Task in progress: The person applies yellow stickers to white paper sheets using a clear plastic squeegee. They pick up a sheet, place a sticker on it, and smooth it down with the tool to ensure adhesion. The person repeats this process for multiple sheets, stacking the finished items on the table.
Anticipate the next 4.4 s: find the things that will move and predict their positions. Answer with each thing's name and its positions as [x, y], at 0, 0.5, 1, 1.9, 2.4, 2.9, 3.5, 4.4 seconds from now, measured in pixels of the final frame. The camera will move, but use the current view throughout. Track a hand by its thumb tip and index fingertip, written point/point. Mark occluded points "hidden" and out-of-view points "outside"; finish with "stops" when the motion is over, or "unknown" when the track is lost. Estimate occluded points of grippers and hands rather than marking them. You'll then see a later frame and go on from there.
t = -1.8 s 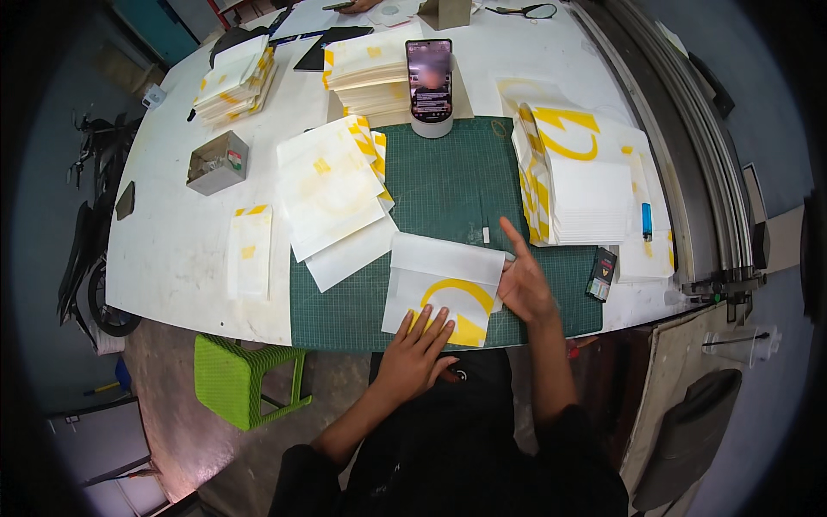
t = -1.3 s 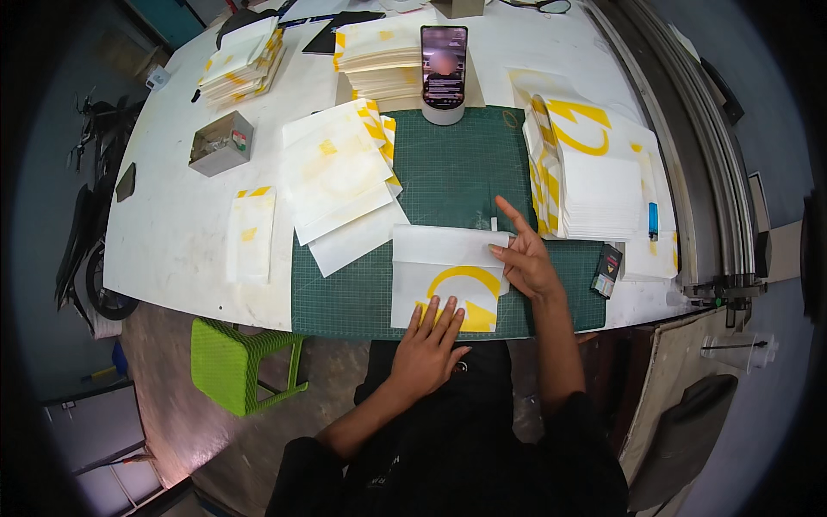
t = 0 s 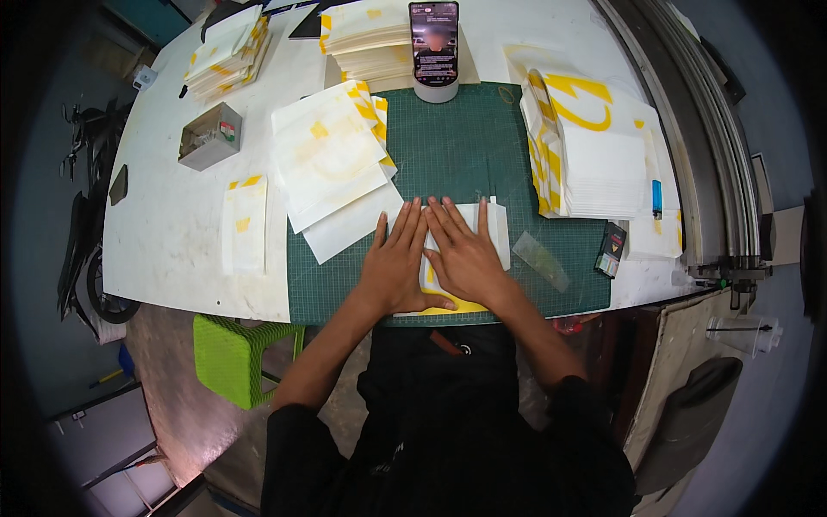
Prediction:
clear plastic squeegee: [540, 261] [540, 261] [540, 261] [538, 263] [410, 227] [392, 230] [484, 274] [558, 274]
left hand: [452, 306]/[423, 210] [442, 264]/[422, 210] [426, 316]/[408, 235] [469, 327]/[460, 277] [469, 344]/[460, 291] [469, 346]/[461, 293] [473, 343]/[453, 284] [414, 291]/[384, 264]
right hand: [425, 254]/[432, 209] [449, 342]/[462, 303] [432, 274]/[434, 246] [535, 279]/[557, 271] [426, 237]/[422, 228] [412, 238]/[410, 231] [490, 293]/[492, 282] [491, 258]/[507, 252]

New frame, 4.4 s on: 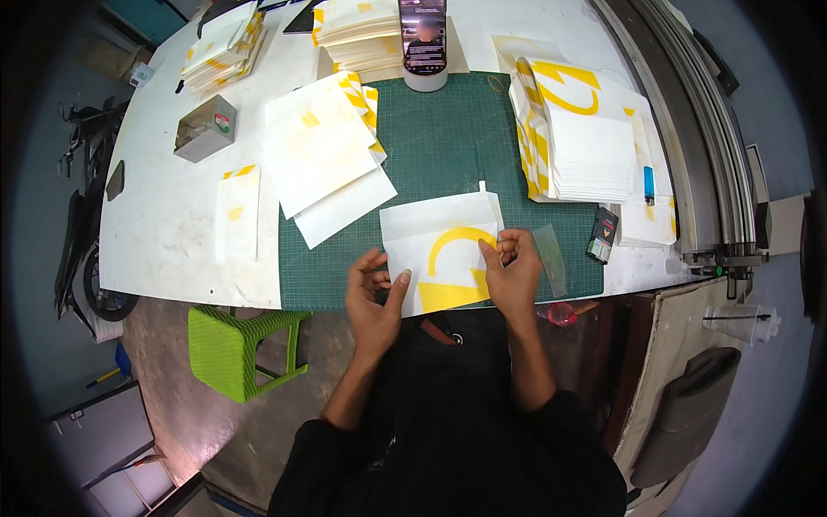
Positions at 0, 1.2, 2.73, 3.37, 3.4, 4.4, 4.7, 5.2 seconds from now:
white paper bag with yellow logo: [442, 253] [441, 228] hidden [445, 235] stops
left hand: [404, 275]/[375, 248] [419, 259]/[406, 225] unknown
right hand: [482, 243]/[499, 237] [457, 262]/[461, 236] unknown

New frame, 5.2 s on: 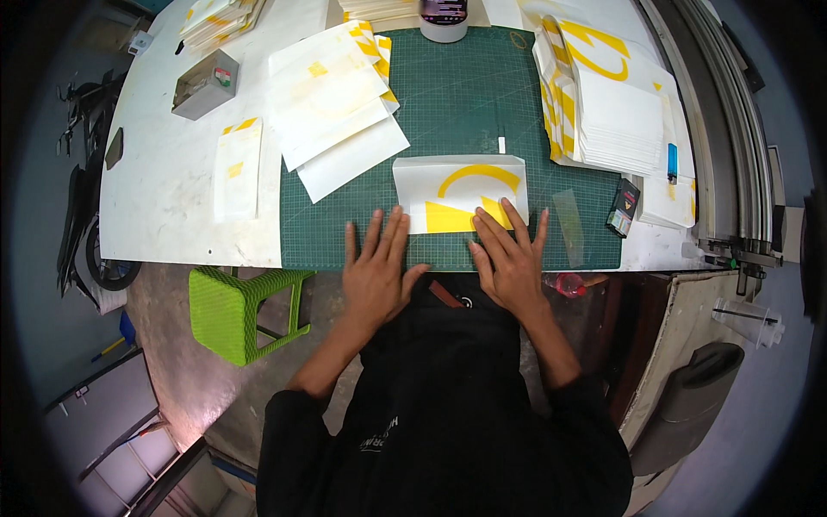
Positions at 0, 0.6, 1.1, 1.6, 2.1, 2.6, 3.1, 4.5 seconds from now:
left hand: [424, 265]/[404, 216] [482, 268]/[467, 215] [481, 271]/[467, 219] [447, 245]/[458, 215] [453, 228]/[425, 164] [450, 230]/[421, 161] [441, 219]/[415, 161] [510, 214]/[501, 172]
right hand: [474, 248]/[476, 222] [476, 197]/[470, 161] [455, 165]/[461, 154] [456, 164]/[474, 155] [459, 166]/[474, 156] [491, 201]/[510, 162] [558, 234]/[573, 234] [566, 238]/[583, 228]

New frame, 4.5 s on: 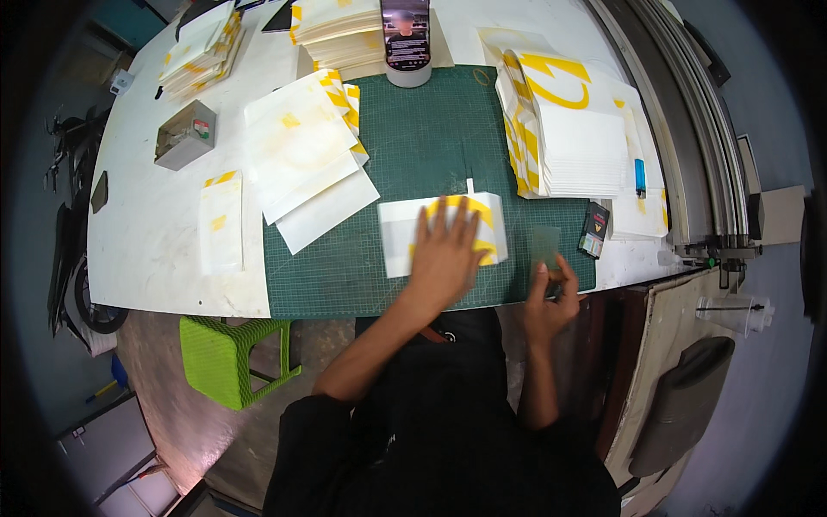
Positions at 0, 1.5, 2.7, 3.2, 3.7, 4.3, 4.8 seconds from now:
white paper bag with yellow logo: [442, 234] [424, 302] [227, 229] stops
clear plastic squeegee: [544, 253] [461, 193] stops
white paper bag with yellow logo: [301, 131] [301, 131] [301, 131] [312, 153] [335, 194] [402, 261] [414, 255]
left hand: [484, 251]/[473, 211] [397, 343]/[407, 312] [226, 250]/[213, 245] [319, 273]/[295, 257] [350, 254]/[338, 222] [352, 267]/[366, 283] [367, 284]/[368, 264]
right hand: [540, 268]/[556, 256] [484, 210]/[500, 183] [323, 224]/[316, 199] [338, 190]/[329, 185] [370, 228]/[354, 221] [455, 297]/[483, 253] [466, 251]/[472, 234]

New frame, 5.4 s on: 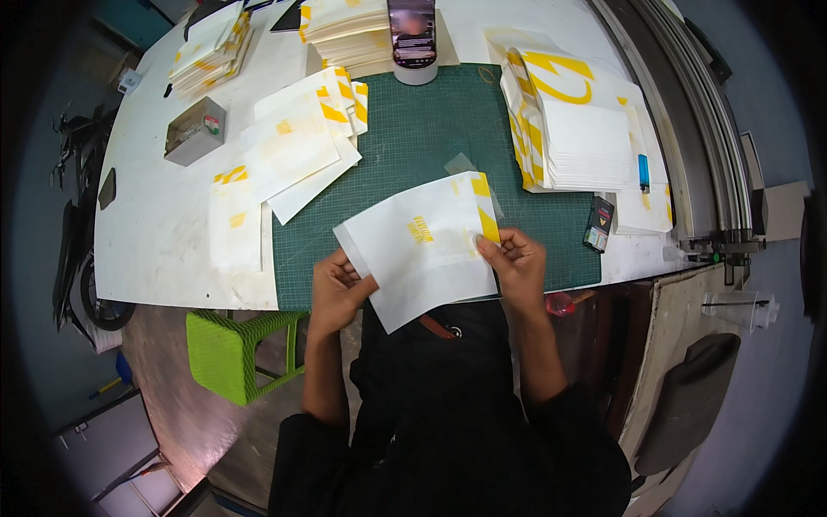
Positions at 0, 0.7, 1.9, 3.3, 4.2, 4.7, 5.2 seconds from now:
white paper bag with yellow logo: [420, 246] [419, 255] [425, 249] [410, 273] [409, 279] stops
left hand: [380, 274]/[378, 248] [385, 276]/[385, 253] [386, 265]/[389, 250] [371, 259]/[381, 237] [374, 262]/[387, 235] [380, 268]/[394, 244] [369, 266]/[386, 241]
right hand: [478, 241]/[480, 241] [479, 267]/[483, 261] [480, 230]/[481, 232] [466, 282]/[463, 287] [452, 304]/[440, 288] [456, 302]/[460, 312] [455, 305]/[452, 297]

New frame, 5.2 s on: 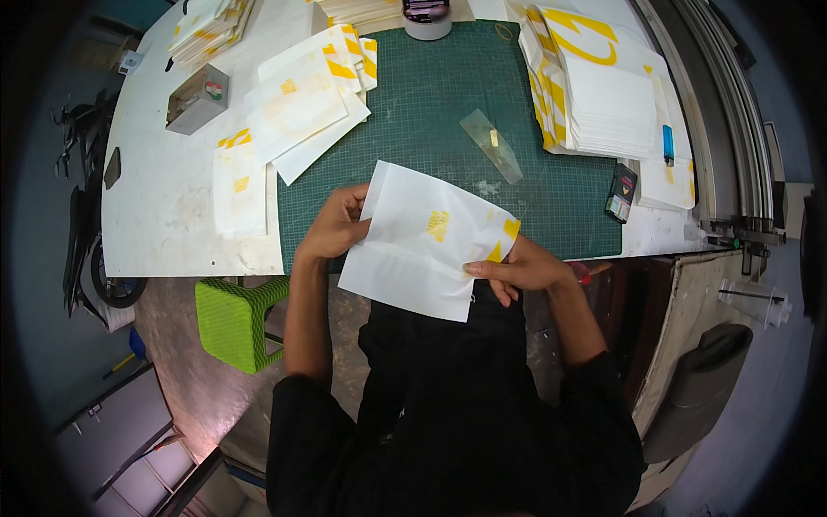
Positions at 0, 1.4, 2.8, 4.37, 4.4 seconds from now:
white paper bag with yellow logo: [426, 239] [434, 241] [459, 197] [439, 181] [437, 182]
left hand: [379, 227]/[397, 201] [396, 246]/[402, 207] [364, 179]/[384, 173] [361, 193]/[372, 179] [360, 191]/[370, 179]
right hand: [468, 269]/[466, 261] [474, 242]/[462, 213] [491, 242]/[478, 197] [508, 287]/[494, 206] [511, 291]/[498, 209]

